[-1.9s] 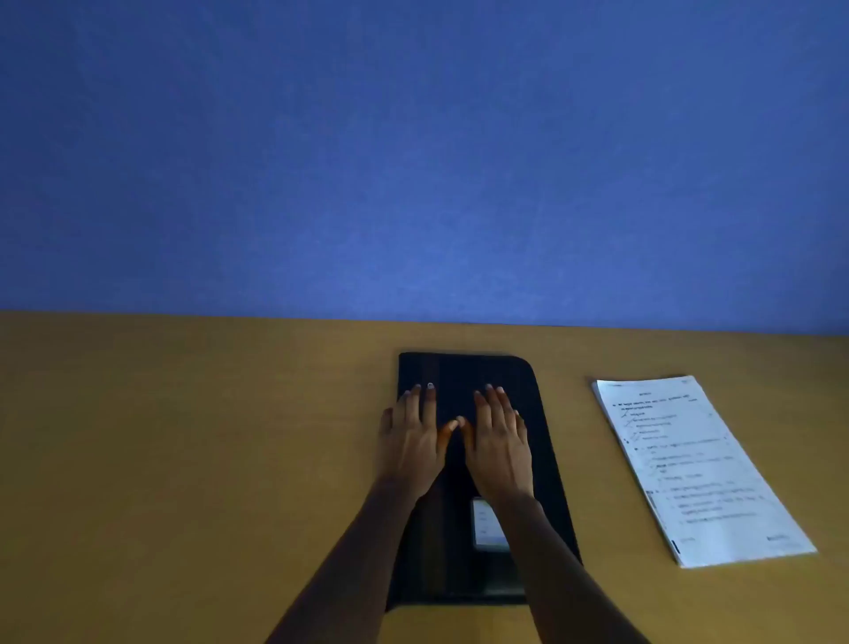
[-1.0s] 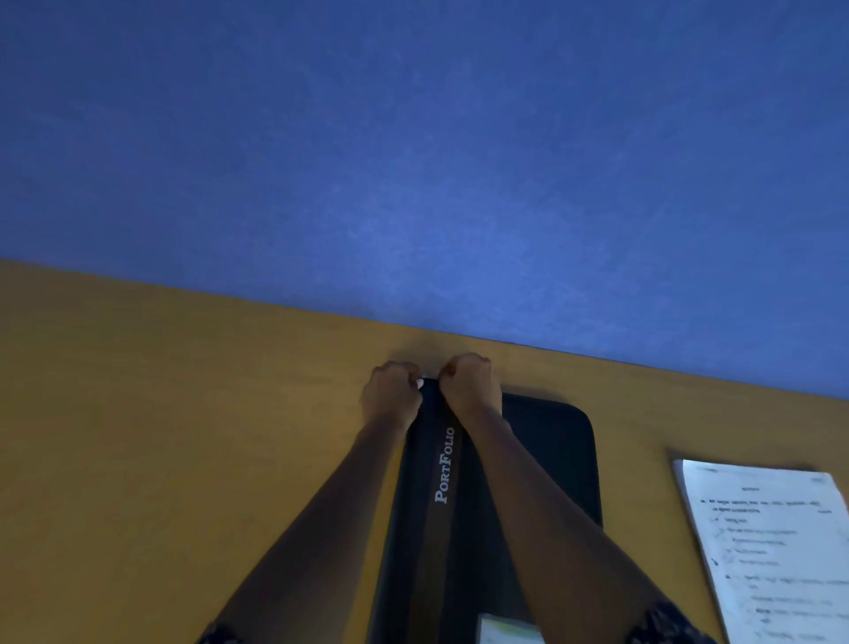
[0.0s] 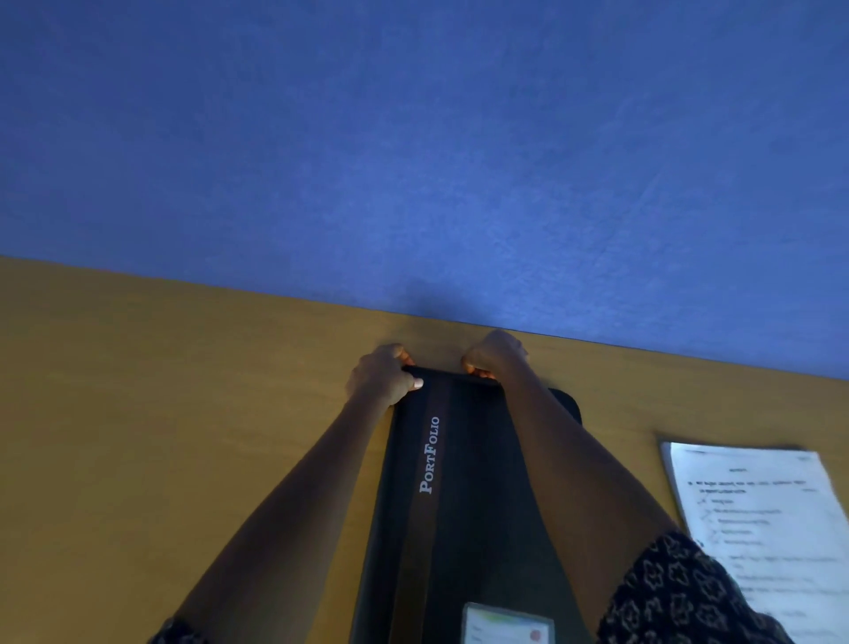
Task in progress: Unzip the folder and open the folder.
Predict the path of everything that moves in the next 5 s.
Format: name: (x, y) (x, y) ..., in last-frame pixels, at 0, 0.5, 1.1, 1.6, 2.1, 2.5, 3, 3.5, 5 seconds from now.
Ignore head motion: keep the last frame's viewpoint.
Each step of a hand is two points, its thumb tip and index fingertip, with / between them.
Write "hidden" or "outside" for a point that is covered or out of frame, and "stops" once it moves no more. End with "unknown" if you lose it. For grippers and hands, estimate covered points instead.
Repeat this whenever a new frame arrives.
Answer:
black zippered portfolio folder: (475, 518) (480, 523) (473, 522) (470, 526) (473, 538) (472, 525) (474, 518) (475, 523) (486, 528)
left hand: (418, 379)/(404, 362) (483, 379)/(474, 358) (542, 384)/(540, 383) (541, 383)/(540, 383) (579, 430)/(586, 410) (595, 519)/(591, 468) (591, 526)/(599, 503) (589, 526)/(592, 518) outside
right hand: (470, 369)/(483, 366) (569, 391)/(576, 394) (595, 401)/(577, 397) (610, 476)/(601, 471) (608, 536)/(602, 524) (612, 555)/(603, 546) (615, 571)/(611, 552) (616, 569)/(611, 562) outside

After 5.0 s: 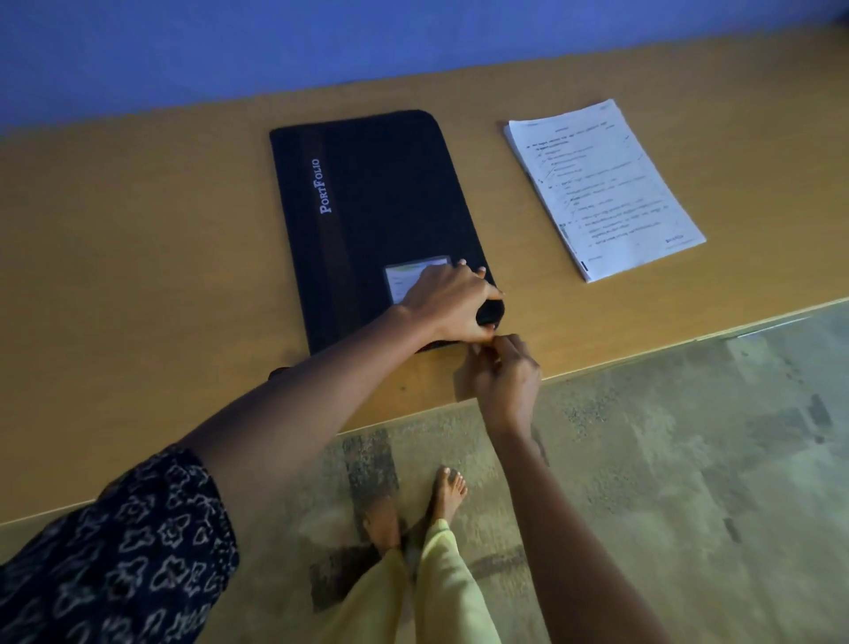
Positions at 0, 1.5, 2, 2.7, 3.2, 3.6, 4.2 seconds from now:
black zippered portfolio folder: (381, 228) (392, 232) (389, 229) (382, 234) (379, 235) (386, 234) (387, 211)
left hand: (491, 329)/(501, 293) (385, 369)/(377, 389) (391, 370)/(388, 374) (317, 409)/(301, 413) (301, 406)/(282, 401) (348, 301)/(324, 275) (361, 226)/(342, 263)
right hand: (483, 355)/(481, 353) (393, 378)/(389, 370) (419, 351)/(409, 337) (409, 327)/(411, 293) (423, 317)/(431, 285) (476, 274)/(493, 280) (470, 217)/(477, 223)

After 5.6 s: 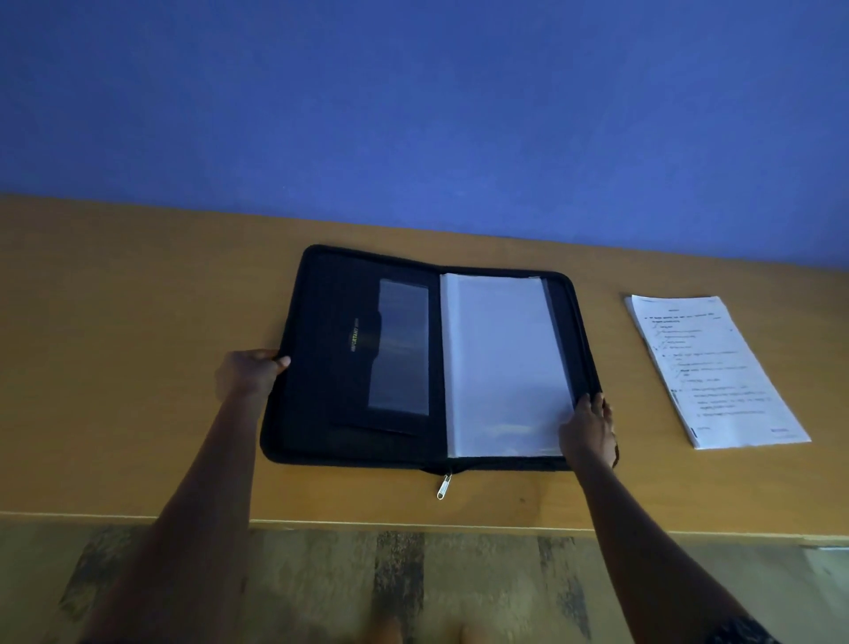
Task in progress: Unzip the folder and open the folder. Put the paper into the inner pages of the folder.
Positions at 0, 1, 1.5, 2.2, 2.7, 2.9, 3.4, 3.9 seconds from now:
black zippered portfolio folder: (440, 361) (431, 364) (412, 366) stops
stack of printed paper sheets: (711, 368) (711, 368) (711, 368) (709, 374) (710, 355) (736, 290) (736, 283) (708, 284)
left hand: (290, 358)/(274, 359) (385, 351)/(373, 326) (601, 348)/(591, 340) (677, 363)/(651, 357) (668, 340)/(649, 334) (686, 296)/(680, 284) (683, 290)/(679, 278) (659, 306)/(657, 298)
right hand: (576, 420)/(593, 394) (602, 408)/(603, 392) (702, 395)/(705, 383) (736, 388)/(771, 388) (755, 372)/(744, 360) (777, 331)/(773, 313) (762, 324)/(754, 307) (805, 319)/(778, 312)

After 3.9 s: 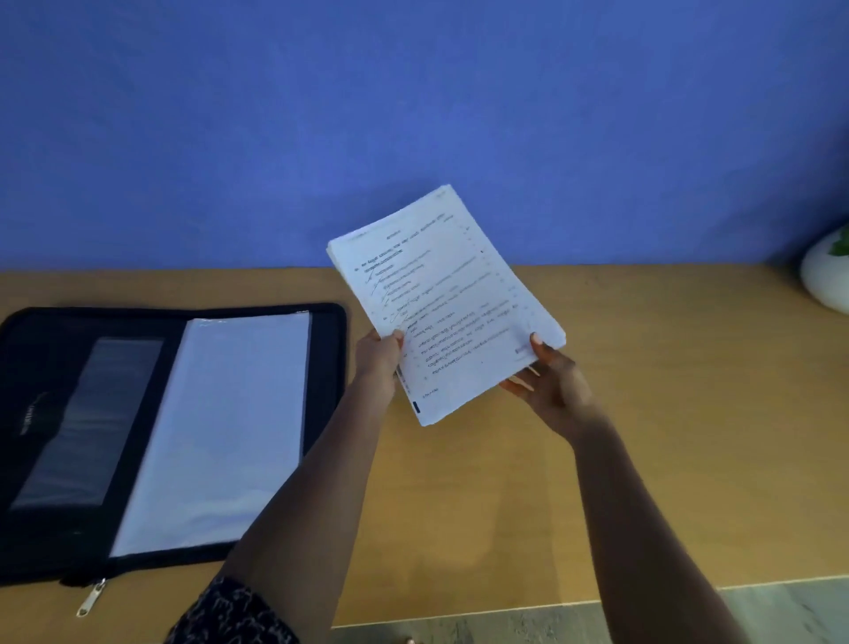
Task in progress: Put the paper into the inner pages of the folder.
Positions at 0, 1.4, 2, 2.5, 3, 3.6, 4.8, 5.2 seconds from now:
black zippered portfolio folder: (146, 432) (146, 432) (146, 432) (160, 425) (132, 424) (105, 430) (90, 428) (83, 430)
stack of printed paper sheets: (442, 305) (488, 341) (485, 352) (499, 338) (425, 362) (400, 378) (387, 360) (369, 337)
left hand: (398, 335)/(403, 325) (389, 336)/(394, 317) (356, 341)/(353, 345) (350, 415)/(334, 378) (276, 554)/(288, 502) (262, 467)/(244, 450) (220, 444)/(224, 430) (230, 442)/(224, 449)
right hand: (527, 341)/(511, 333) (548, 372)/(537, 349) (542, 375)/(531, 362) (544, 381)/(540, 363) (470, 403)/(469, 383) (444, 416)/(446, 397) (439, 389)/(430, 372) (425, 363)/(416, 350)

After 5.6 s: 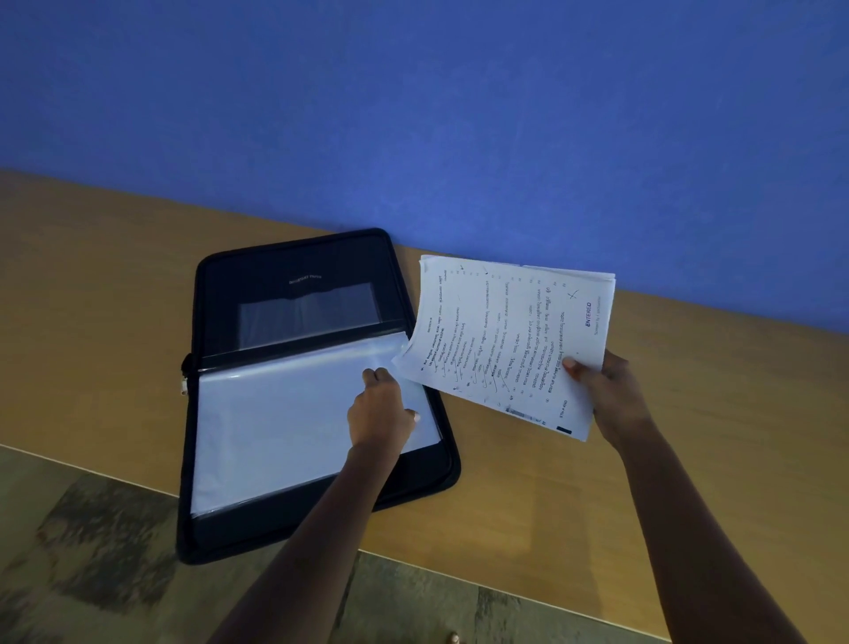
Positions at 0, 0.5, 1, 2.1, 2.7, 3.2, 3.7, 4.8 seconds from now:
stack of printed paper sheets: (511, 343) (498, 346) (492, 391) (555, 327) (516, 346) (532, 337) (518, 340) (496, 397)
left hand: (417, 413)/(385, 384) (422, 412)/(385, 382) (395, 388)/(391, 372) (395, 396)/(392, 394) (401, 393)/(393, 390) (393, 400)/(387, 392) (421, 418)/(387, 393) (395, 382)/(387, 381)
right hand: (567, 361)/(560, 346) (556, 364)/(549, 349) (555, 406)/(546, 394) (603, 364)/(598, 352) (575, 365)/(567, 351) (590, 361)/(584, 346) (576, 364)/(569, 347) (562, 417)/(553, 405)

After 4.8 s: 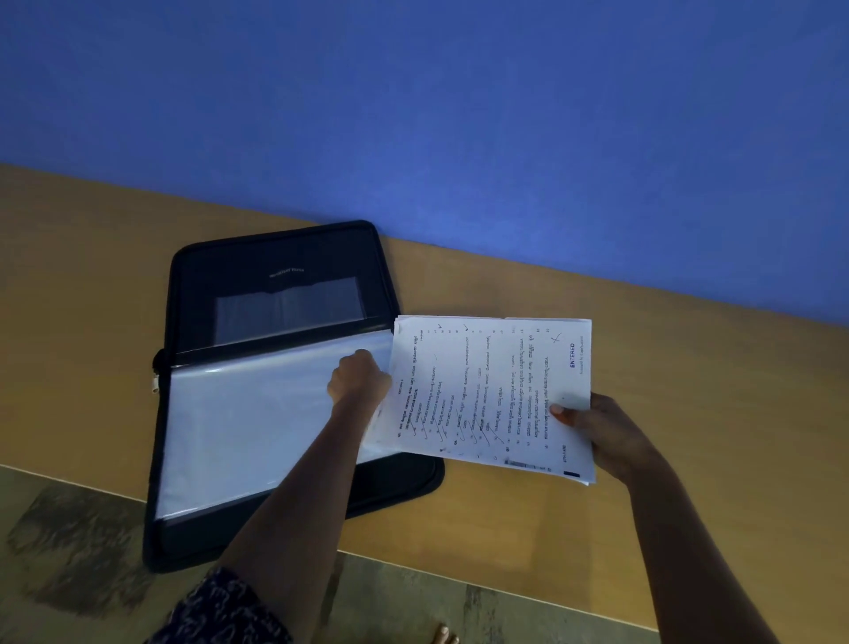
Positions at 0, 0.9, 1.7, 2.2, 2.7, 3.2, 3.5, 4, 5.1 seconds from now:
stack of printed paper sheets: (484, 392) (473, 374) (474, 387) (457, 393) (435, 396) (363, 408) (354, 411) (321, 419) (285, 428)
left hand: (381, 377)/(373, 377) (375, 319)/(378, 326) (375, 430)/(368, 425) (394, 436)/(390, 432) (398, 444)/(398, 451) (405, 449)/(403, 461) (409, 445)/(404, 451) (400, 449)/(398, 468) (186, 402)/(159, 404)
right hand: (551, 411)/(542, 399) (547, 385)/(537, 375) (537, 399)/(529, 388) (518, 404)/(515, 396) (498, 401)/(494, 392) (434, 404)/(430, 395) (418, 401)/(415, 395) (419, 406)/(419, 394) (418, 501)/(430, 519)

